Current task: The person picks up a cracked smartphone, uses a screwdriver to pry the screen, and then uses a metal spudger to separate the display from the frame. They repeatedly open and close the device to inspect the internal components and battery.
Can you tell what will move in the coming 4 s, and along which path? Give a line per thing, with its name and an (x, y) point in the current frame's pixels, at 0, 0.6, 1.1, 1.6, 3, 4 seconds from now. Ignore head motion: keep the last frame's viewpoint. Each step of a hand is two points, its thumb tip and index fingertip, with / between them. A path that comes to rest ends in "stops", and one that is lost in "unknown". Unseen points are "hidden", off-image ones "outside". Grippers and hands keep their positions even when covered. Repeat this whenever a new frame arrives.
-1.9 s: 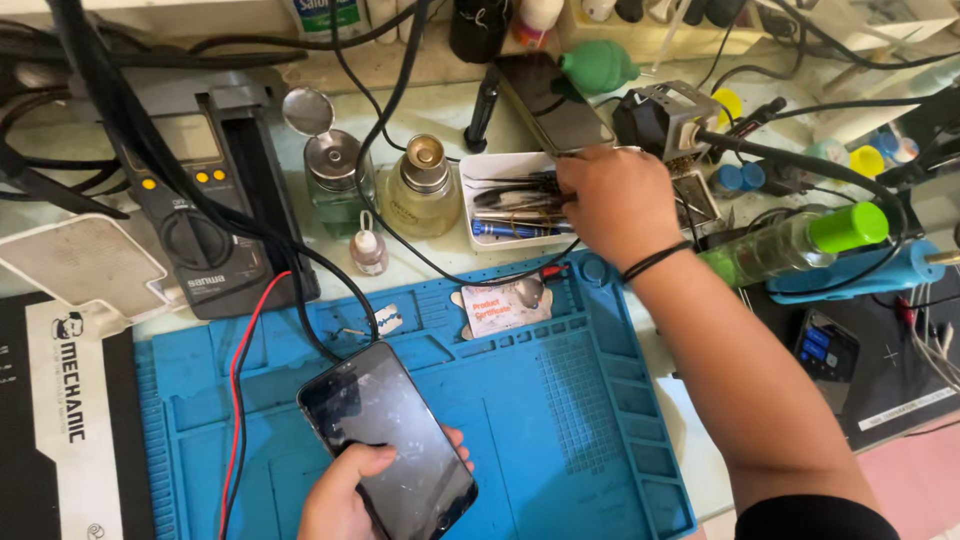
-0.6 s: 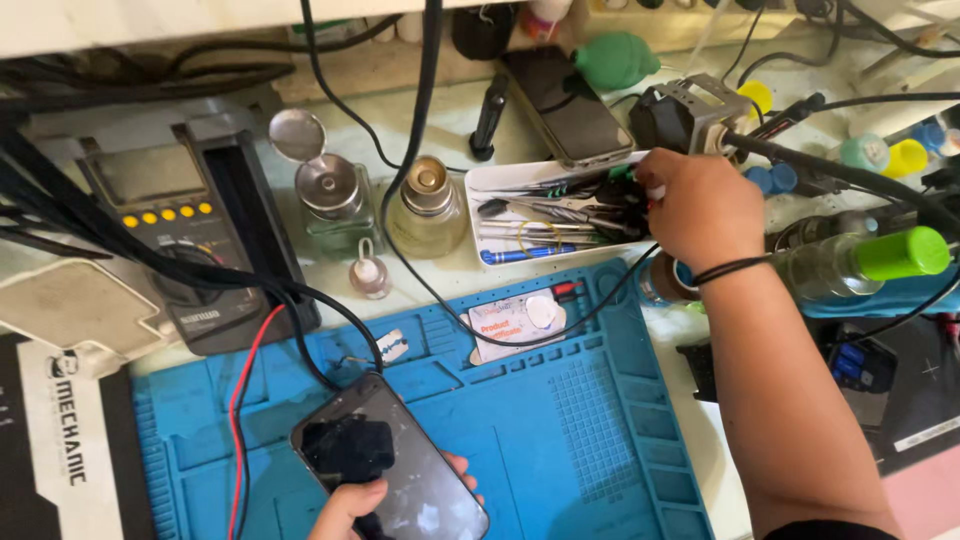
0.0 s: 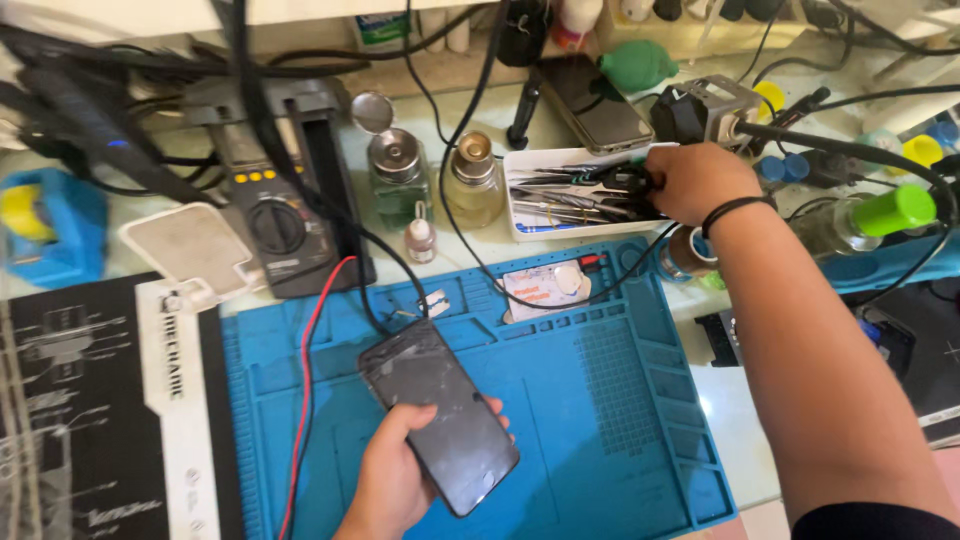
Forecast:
cracked black smartphone: (438, 417) (464, 410) (466, 403) (457, 403) (450, 404) (397, 464)
gray metal precision screwdriver: (638, 185) (754, 175) (422, 385) (246, 235) (287, 265) (654, 524)
left hand: (425, 406)/(483, 398) (449, 399)/(501, 387) (451, 387)/(501, 380) (451, 375)/(497, 381) (443, 378)/(487, 377) (346, 445)/(414, 414)
right hand: (653, 198)/(654, 180) (775, 74)/(771, 70) (269, 270)/(278, 244) (39, 84)/(74, 74) (108, 129)/(151, 119) outside/(681, 518)

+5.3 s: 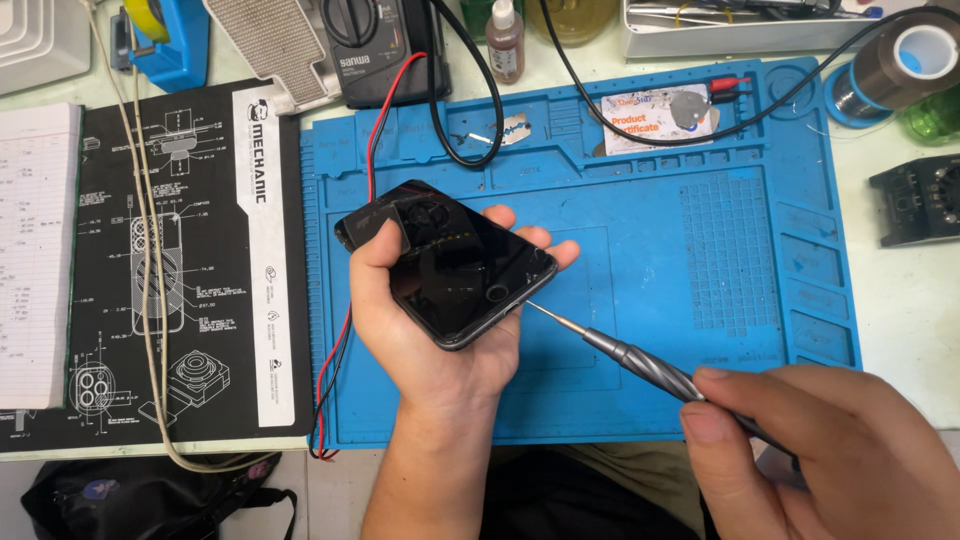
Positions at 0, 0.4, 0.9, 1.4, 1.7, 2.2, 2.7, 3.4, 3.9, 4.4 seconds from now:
cracked black smartphone: (446, 262) (446, 261) (447, 256) (434, 255) (420, 256) (425, 259) (426, 260) (416, 264) (408, 263) (404, 266)
gray metal precision screwdriver: (667, 378) (661, 373) (663, 379) (671, 374) (661, 362) (659, 349) (661, 352) (656, 351) (654, 344) (631, 360)
left hand: (380, 232)/(460, 207) (383, 231)/(456, 202) (382, 226)/(461, 196) (379, 231)/(480, 199) (378, 238)/(468, 203) (383, 238)/(467, 207) (383, 240)/(466, 207) (377, 246)/(457, 207) (373, 256)/(440, 203) (363, 258)/(420, 197)
right hand: (690, 410)/(718, 383) (685, 404)/(719, 381) (697, 407)/(727, 386) (710, 387)/(741, 372) (668, 378)/(703, 368) (674, 382)/(717, 350) (699, 367)/(738, 318) (671, 382)/(734, 321) (681, 352)/(693, 327) (655, 379)/(677, 355)

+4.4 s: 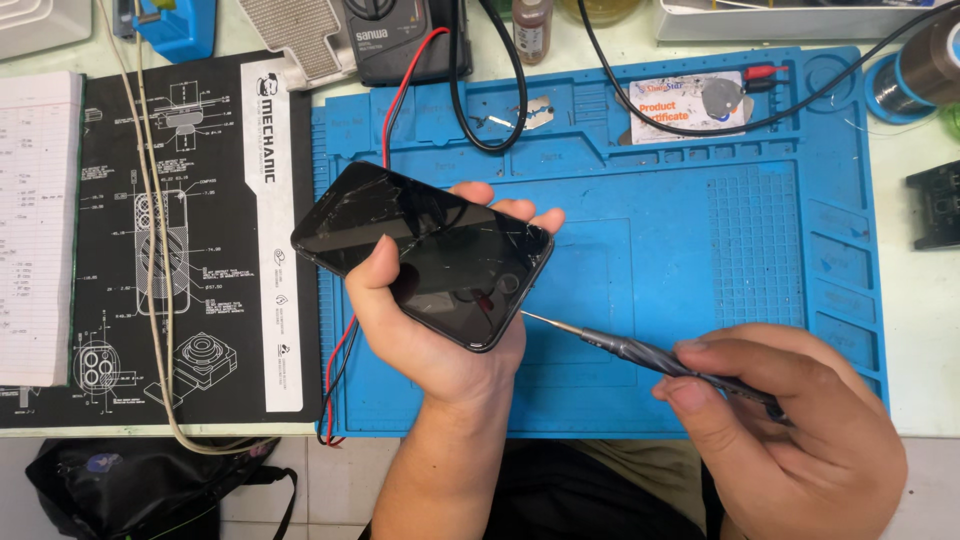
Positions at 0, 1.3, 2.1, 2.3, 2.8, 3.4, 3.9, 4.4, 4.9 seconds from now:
cracked black smartphone: (423, 255) (418, 259) (414, 258) (413, 260) (412, 232) (477, 221) (472, 214) (460, 219) (477, 213)
gray metal precision screwdriver: (657, 360) (665, 354) (670, 350) (665, 348) (851, 270) (860, 270) stops
left hand: (381, 245)/(441, 183) (386, 252)/(453, 195) (384, 255)/(452, 192) (387, 261)/(440, 188) (449, 239)/(442, 163) (547, 238)/(514, 189) (553, 239)/(523, 204) (527, 229)/(495, 194) (569, 254)/(557, 230)
right hand: (679, 380)/(703, 356) (689, 384)/(752, 323) (702, 375)/(762, 307) (701, 367)/(713, 325) (867, 295)/(897, 273) (670, 285)/(683, 246) (632, 263)/(651, 204) (626, 254)/(624, 234) (649, 277)/(645, 290)

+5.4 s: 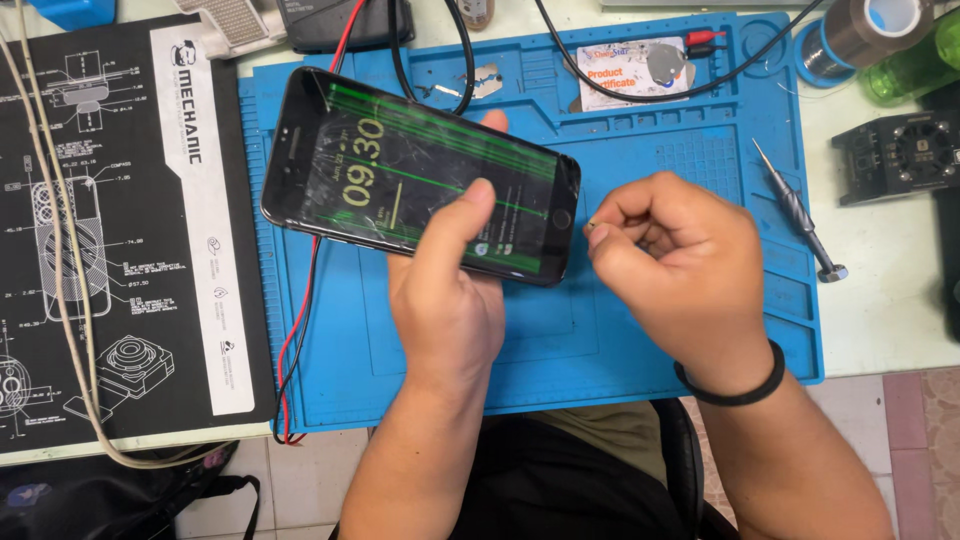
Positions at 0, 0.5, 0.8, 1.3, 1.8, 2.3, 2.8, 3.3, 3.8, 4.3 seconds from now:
cracked black smartphone: (420, 175) (410, 197) (416, 201) (411, 188) (396, 205) (427, 192) (428, 192) (425, 189) (434, 185) (459, 181)
left hand: (475, 198)/(456, 127) (413, 186)/(431, 144) (424, 192)/(437, 148) (447, 204)/(436, 133) (407, 182)/(419, 152) (395, 175)/(424, 145) (397, 186)/(432, 152) (414, 194)/(435, 156) (374, 211)/(463, 158) (401, 216)/(474, 164)
right hand: (597, 232)/(600, 228) (628, 162)/(632, 153) (612, 209)/(603, 209) (571, 238)/(563, 245) (607, 201)/(616, 195) (624, 201)/(627, 161) (528, 256)/(537, 223) (521, 252)/(529, 219) (520, 241)/(534, 212) (509, 239)/(517, 204)

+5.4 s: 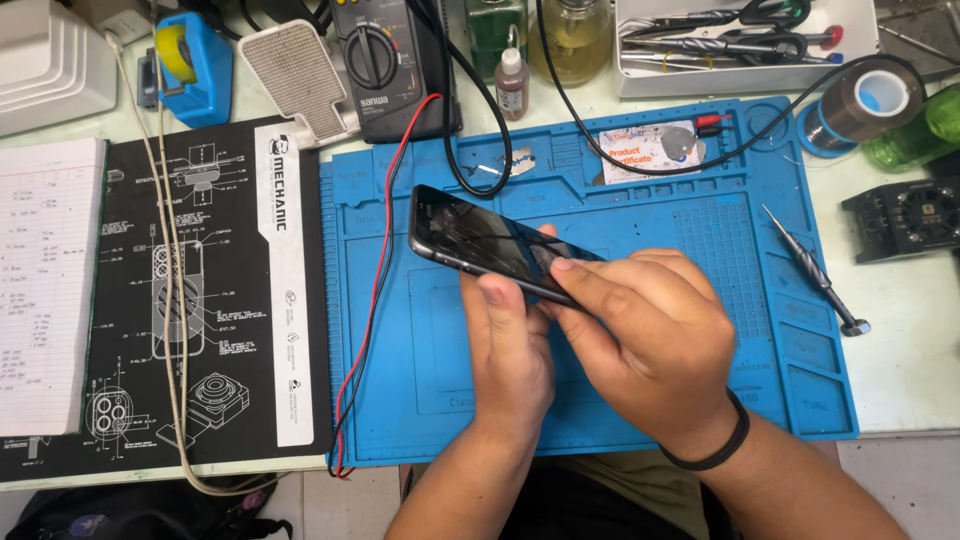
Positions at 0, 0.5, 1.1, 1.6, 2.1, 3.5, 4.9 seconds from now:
cracked black smartphone: (510, 252) (537, 281) (574, 308) (569, 308) (567, 306) (553, 301) (566, 312)
left hand: (484, 285)/(505, 227) (627, 356)/(530, 227) (655, 352)/(515, 251) (655, 357)/(511, 248) (659, 349)/(517, 245) (648, 338)/(499, 251) (609, 386)/(501, 225)
right hand: (555, 298)/(563, 267) (606, 322)/(617, 290) (625, 431)/(656, 408) (618, 401)/(646, 380) (602, 402)/(649, 400) (600, 402)/(637, 374) (666, 419)/(701, 385)

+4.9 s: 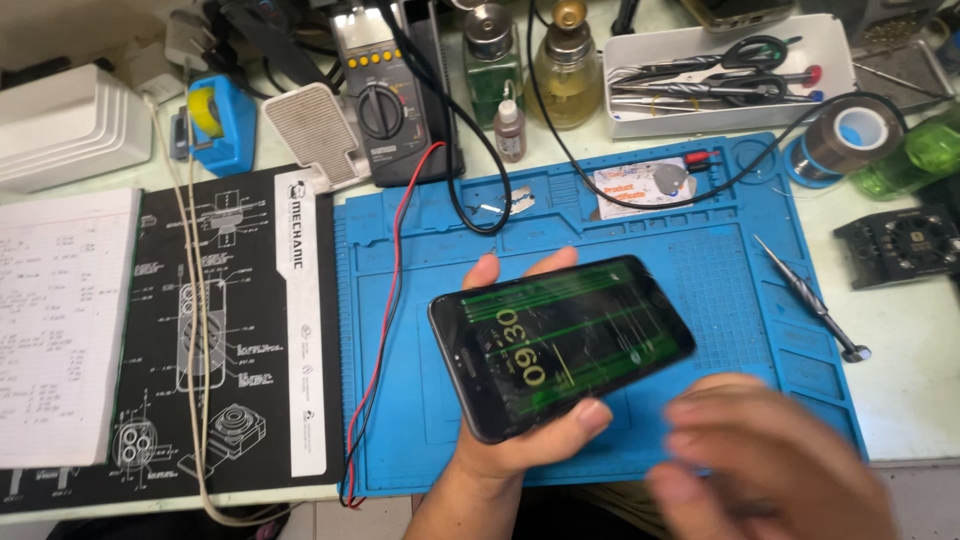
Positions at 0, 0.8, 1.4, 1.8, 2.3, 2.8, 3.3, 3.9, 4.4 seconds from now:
cracked black smartphone: (558, 345) (610, 386) (630, 364) (626, 356) (618, 350) (585, 334) (573, 322) (611, 326) (591, 388)
left hand: (601, 417)/(495, 263) (612, 485)/(563, 281) (612, 435)/(573, 262) (608, 426)/(578, 253) (606, 417)/(569, 251) (575, 385)/(535, 249) (566, 360)/(523, 257) (539, 394)/(543, 312) (570, 411)/(570, 372)
right hand: (661, 449)/(691, 415) (745, 386)/(743, 311) (760, 387)/(776, 316) (758, 377)/(767, 308) (756, 378)/(750, 303) (733, 390)/(724, 294) (721, 343)/(692, 280) (728, 338)/(739, 277) (609, 405)/(626, 372)

